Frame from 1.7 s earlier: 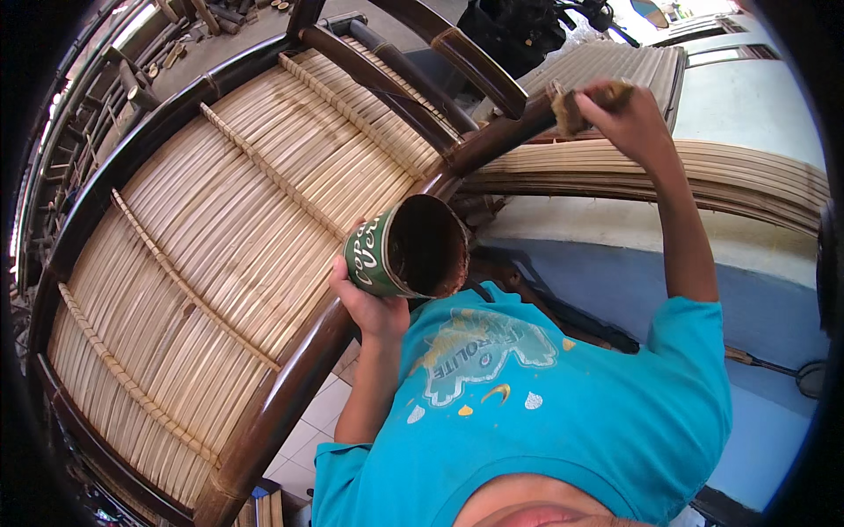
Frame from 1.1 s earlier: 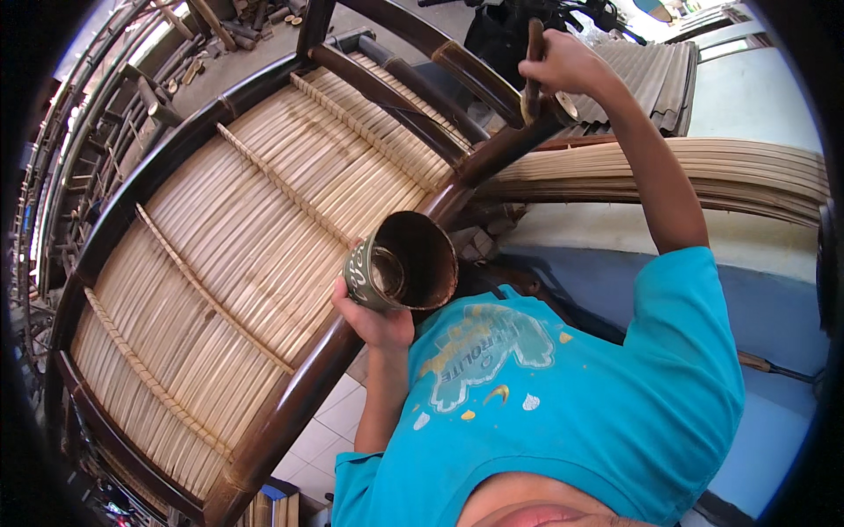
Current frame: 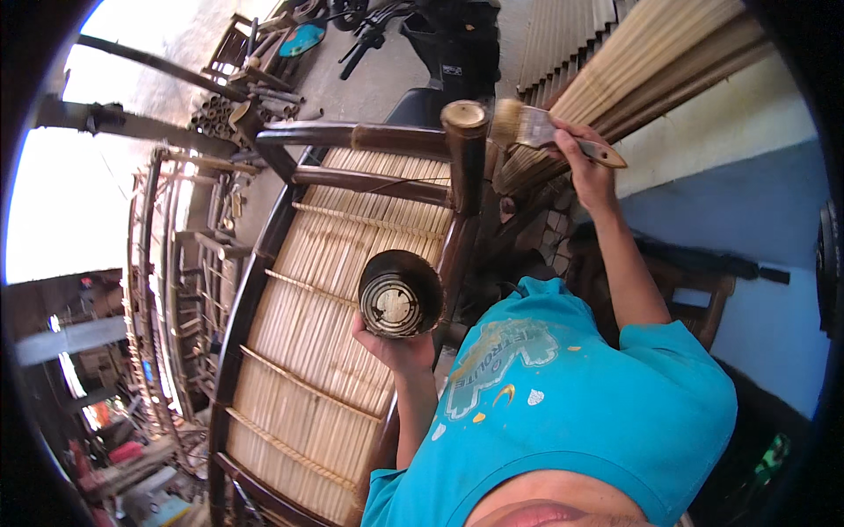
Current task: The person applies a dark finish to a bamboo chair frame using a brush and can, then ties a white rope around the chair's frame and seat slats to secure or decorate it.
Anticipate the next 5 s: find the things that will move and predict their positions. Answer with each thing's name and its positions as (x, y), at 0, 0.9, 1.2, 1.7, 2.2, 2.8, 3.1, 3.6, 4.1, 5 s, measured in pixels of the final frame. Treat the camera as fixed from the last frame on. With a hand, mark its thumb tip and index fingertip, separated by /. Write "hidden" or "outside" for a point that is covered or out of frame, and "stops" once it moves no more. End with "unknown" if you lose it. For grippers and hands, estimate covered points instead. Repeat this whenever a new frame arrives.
green varnish can: (400, 294) (336, 294) (342, 309) (338, 327) (343, 320) (371, 405) (401, 433) (376, 407) (388, 412) (376, 401)
wooden-handled paintbrush: (557, 136) (527, 174) (546, 120) (517, 109) (514, 95) (302, 113) (244, 121) (243, 113) (210, 120) (226, 115)
left hand: (356, 314)/(376, 283) (317, 316)/(345, 266) (329, 330)/(349, 283) (331, 354)/(345, 301) (323, 349)/(343, 298) (348, 435)/(346, 394) (380, 450)/(361, 420) (360, 427)/(344, 391) (375, 429)/(358, 399) (373, 439)/(352, 412)
right hand: (563, 134)/(556, 125) (529, 187)/(522, 175) (546, 125)/(538, 116) (516, 104)/(505, 102) (522, 86)/(509, 84) (298, 120)/(291, 111) (248, 126)/(238, 123) (248, 116)/(239, 115) (188, 131)/(187, 118) (220, 118)/(212, 117)

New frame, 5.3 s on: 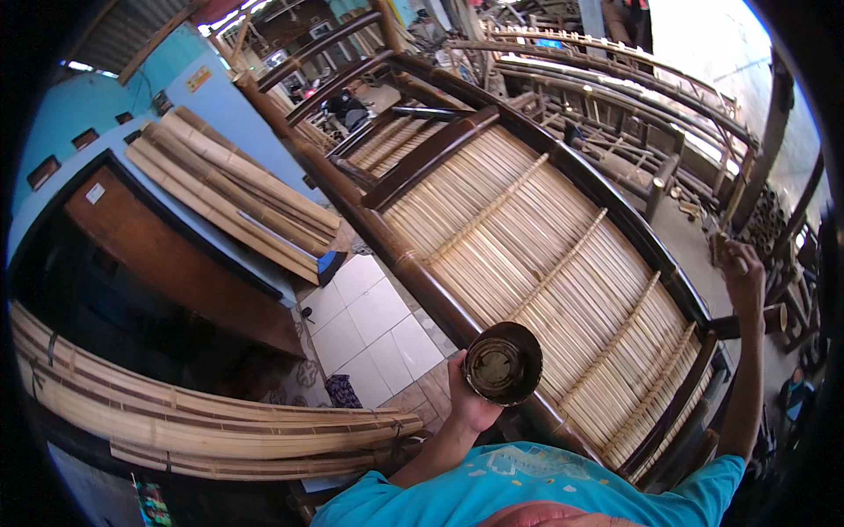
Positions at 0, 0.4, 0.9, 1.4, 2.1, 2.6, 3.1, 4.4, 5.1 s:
green varnish can: (501, 364) (402, 365) (287, 391) (271, 363) (280, 246) (281, 247) (281, 238) (272, 230) (270, 236)
wooden-handled paintbrush: (728, 253) (610, 221) (407, 176) (379, 80) outside outside outside (316, 50) (381, 22)
left hand: (465, 350)/(502, 339) (364, 366)/(403, 345) (270, 409)/(290, 380) (258, 379)/(272, 356) (266, 255)/(282, 243) (265, 257)/(282, 245) (265, 248)/(285, 237) (259, 239)/(272, 227) (256, 247)/(270, 235)
right hand: (731, 257)/(729, 246) (610, 224)/(610, 212) (408, 185)/(407, 172) (377, 82)/(382, 71) (374, 3)/outside (403, 4)/outside outside (312, 53)/(313, 49) (376, 27)/(379, 22)

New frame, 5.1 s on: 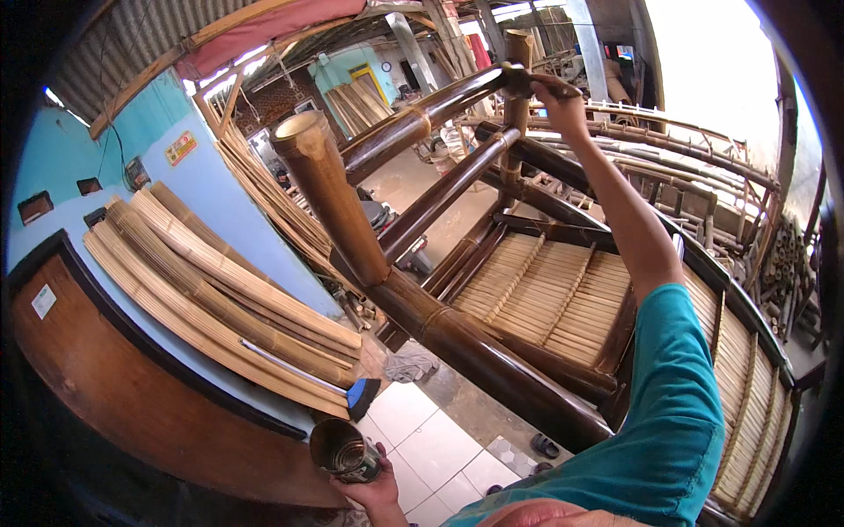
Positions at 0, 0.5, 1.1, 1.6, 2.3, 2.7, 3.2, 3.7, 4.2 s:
green varnish can: (344, 451) (351, 438) (351, 432) (342, 448) (363, 420) (350, 435) (351, 434) (349, 424) (341, 418)
wooden-handled paintbrush: (541, 84) (430, 155) (431, 154) (530, 76) (430, 142) (385, 148) (428, 86) (355, 135) (235, 144)
left hand: (324, 474)/(341, 447) (331, 457)/(347, 427) (332, 453)/(346, 423) (323, 467)/(338, 438) (341, 440)/(362, 410) (330, 456)/(350, 426) (335, 453)/(351, 425) (330, 436)/(348, 413) (325, 430)/(341, 411)
right hand: (534, 92)/(532, 84) (430, 152)/(424, 140) (431, 180)/(427, 160) (533, 73)/(532, 66) (432, 145)/(427, 131) (394, 160)/(380, 137) (422, 98)/(419, 83) (343, 127)/(346, 101) (181, 129)/(182, 76)

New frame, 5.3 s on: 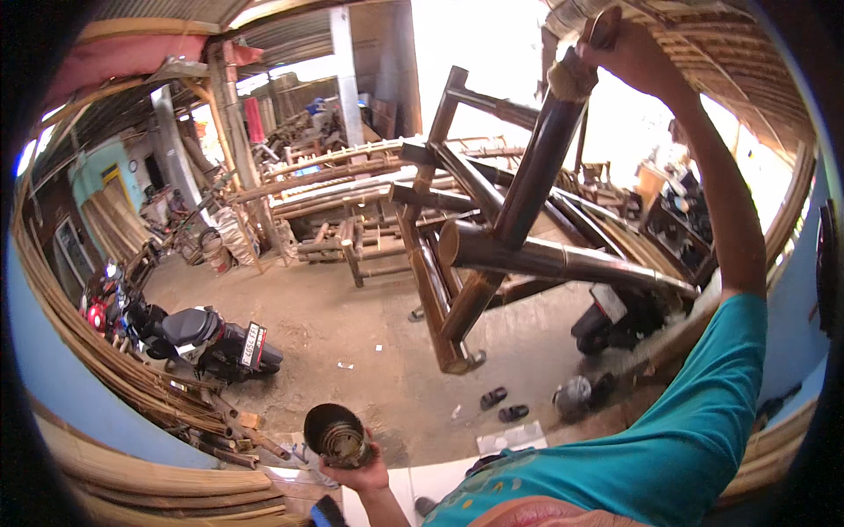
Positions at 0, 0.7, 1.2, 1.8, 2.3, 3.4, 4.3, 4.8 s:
green varnish can: (338, 436) (314, 414) (326, 367) (307, 344) (290, 331) (352, 255) (344, 237) (350, 231)
wooden-handled paintbrush: (588, 53) (535, 93) (543, 79) (519, 76) (470, 87) (425, 127) (431, 110) (468, 74)
left hand: (319, 455)/(331, 431) (293, 424)/(311, 408) (303, 377)/(328, 363) (286, 347)/(309, 339) (268, 333)/(292, 325) (335, 251)/(355, 252) (333, 234)/(349, 236) (338, 228)/(354, 229)
right hand: (581, 54)/(584, 47) (517, 100)/(533, 91) (530, 62)/(546, 56) (504, 49)/(520, 45) (441, 61)/(453, 57) (418, 120)/(428, 118) (427, 108)/(435, 105) (457, 56)/(468, 56)

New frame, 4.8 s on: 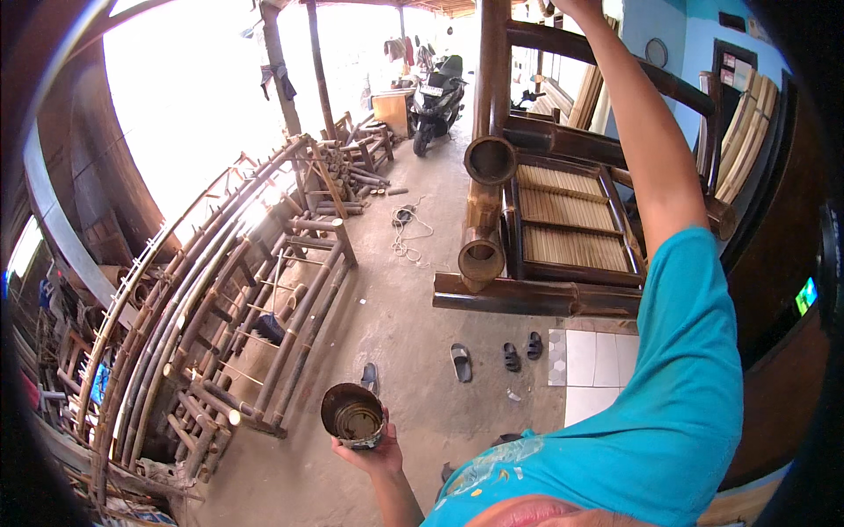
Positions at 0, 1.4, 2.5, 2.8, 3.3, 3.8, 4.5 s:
green varnish can: (353, 416) (351, 396) (407, 378) (414, 364) (409, 377) (413, 370) (401, 361)
wooden-handled paintbrush: (546, 7) outside (736, 87) (699, 70) (710, 72) (716, 85) (725, 106)
left hand: (334, 436)/(352, 406) (337, 412)/(352, 386) (391, 388)/(408, 368) (395, 378)/(414, 356) (398, 388)/(412, 371) (395, 381)/(415, 361) (380, 372)/(399, 349)
right hand: outside outside (729, 70)/(734, 71) (702, 54)/(705, 52) (706, 38)/(709, 38) (712, 36)/(719, 43) (733, 96)/(731, 88)

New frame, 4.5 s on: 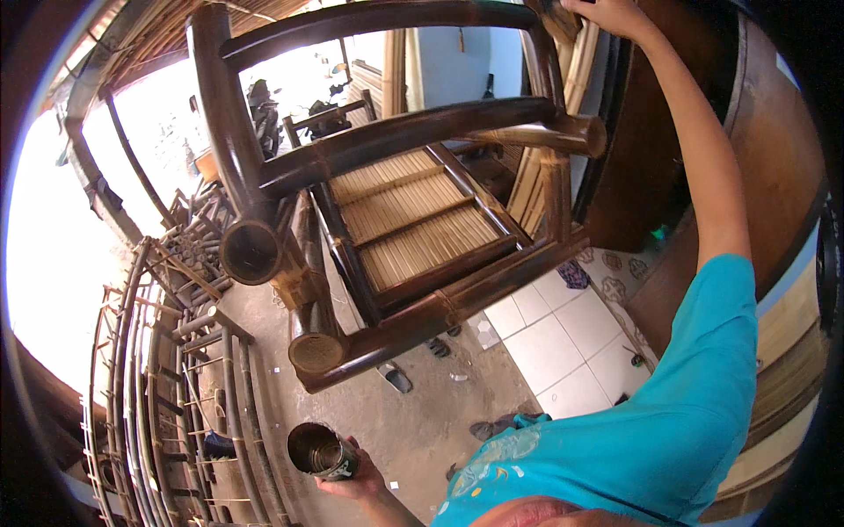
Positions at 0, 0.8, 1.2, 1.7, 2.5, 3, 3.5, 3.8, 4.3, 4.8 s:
green varnish can: (323, 452) (317, 482) (304, 494) (312, 492) (247, 434) (183, 404) (171, 333) (198, 302) stops
wooden-handled paintbrush: (554, 9) (634, 102) (619, 190) (555, 314) (230, 426) (178, 395) (176, 325) (197, 298) (202, 307) (204, 305)
left hand: (312, 471)/(314, 442) (311, 498)/(313, 469) (298, 511)/(304, 477) (304, 513)/(310, 485) (236, 443)/(248, 425) (180, 406)/(192, 395) (177, 380)/(191, 381) (209, 409)/(216, 414) (196, 370)/(202, 381) (192, 365)/(198, 372)
right hand: outside (631, 98)/(634, 98) (610, 181)/(631, 186) (556, 301)/(545, 292) (254, 452)/(226, 436) (176, 413)/(171, 367) (175, 336)/(170, 305) (201, 309)/(195, 287) (206, 318)/(197, 301) (206, 294)/(213, 282)

